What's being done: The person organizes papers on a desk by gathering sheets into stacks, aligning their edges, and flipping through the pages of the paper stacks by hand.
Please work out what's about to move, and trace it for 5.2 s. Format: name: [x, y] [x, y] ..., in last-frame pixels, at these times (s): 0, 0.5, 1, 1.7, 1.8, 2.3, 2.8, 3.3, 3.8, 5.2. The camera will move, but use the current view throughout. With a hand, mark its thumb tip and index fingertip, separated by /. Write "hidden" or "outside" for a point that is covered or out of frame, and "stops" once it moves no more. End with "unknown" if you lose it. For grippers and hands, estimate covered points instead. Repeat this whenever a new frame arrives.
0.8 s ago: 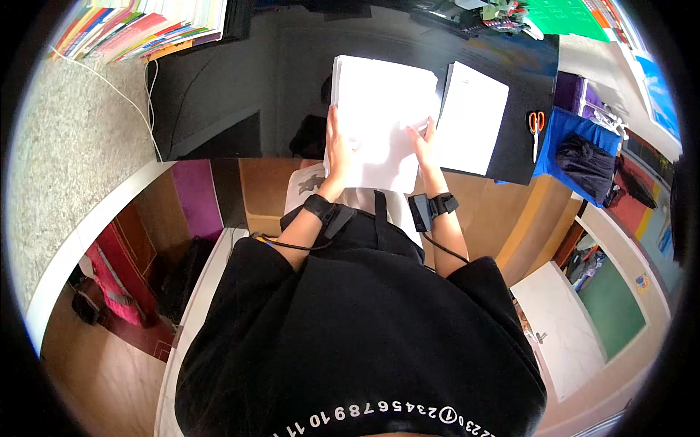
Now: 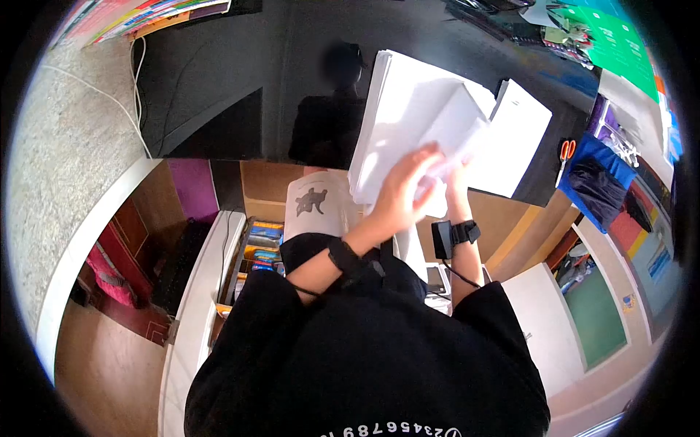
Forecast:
thick stack of white paper: [417, 127] [415, 120] [421, 121] [421, 124] [422, 124] [423, 126] [427, 136] [423, 136] [418, 138] [467, 188]
thinner stack of printed sheets: [512, 140] [512, 140] [512, 140] [512, 140] [512, 140] [512, 140] [512, 140] [498, 137] [505, 142] [461, 221]
left hand: [437, 185]/[438, 158] [417, 180]/[415, 142] [398, 171]/[406, 143] [409, 186]/[424, 167] [410, 186]/[424, 167] [389, 163]/[384, 131] [387, 158]/[373, 119] [395, 160]/[380, 120] [385, 155]/[370, 117] [426, 222]/[435, 208]
right hand: [453, 145]/[468, 140] [459, 139]/[478, 138] [461, 139]/[478, 139] [457, 146]/[474, 145] [456, 145]/[474, 144] [458, 139]/[478, 141] [472, 148]/[474, 140] [507, 171]/[514, 176] [513, 173]/[513, 167] [479, 234]/[493, 222]

